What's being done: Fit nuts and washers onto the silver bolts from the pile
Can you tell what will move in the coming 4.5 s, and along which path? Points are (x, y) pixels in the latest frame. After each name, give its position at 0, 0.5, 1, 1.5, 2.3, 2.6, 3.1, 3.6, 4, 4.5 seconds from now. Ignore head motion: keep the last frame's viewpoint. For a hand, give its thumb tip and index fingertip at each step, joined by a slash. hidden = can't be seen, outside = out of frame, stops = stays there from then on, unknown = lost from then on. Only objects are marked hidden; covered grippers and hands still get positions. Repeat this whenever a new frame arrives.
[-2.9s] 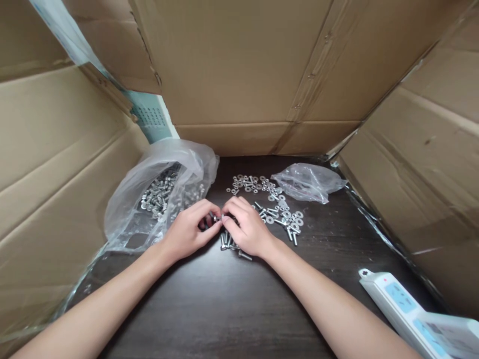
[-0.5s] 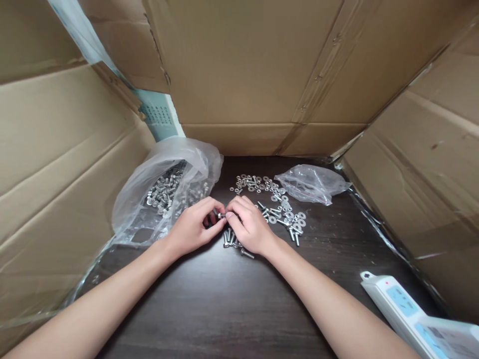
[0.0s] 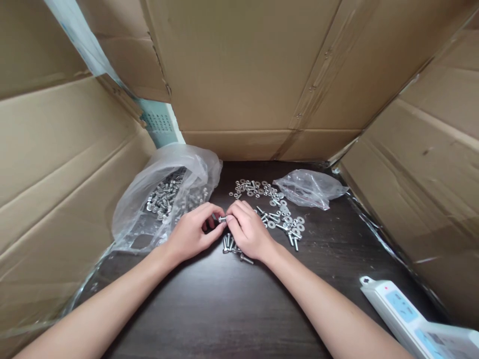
right hand: (229, 215)/(228, 224) (230, 212)/(230, 225) (231, 217)/(226, 222) (232, 220)/(227, 223) (237, 220)/(225, 217) (236, 218)/(224, 219) (240, 216)/(227, 212) (235, 219)/(229, 221) (235, 220)/(228, 221) (230, 216)/(228, 223)

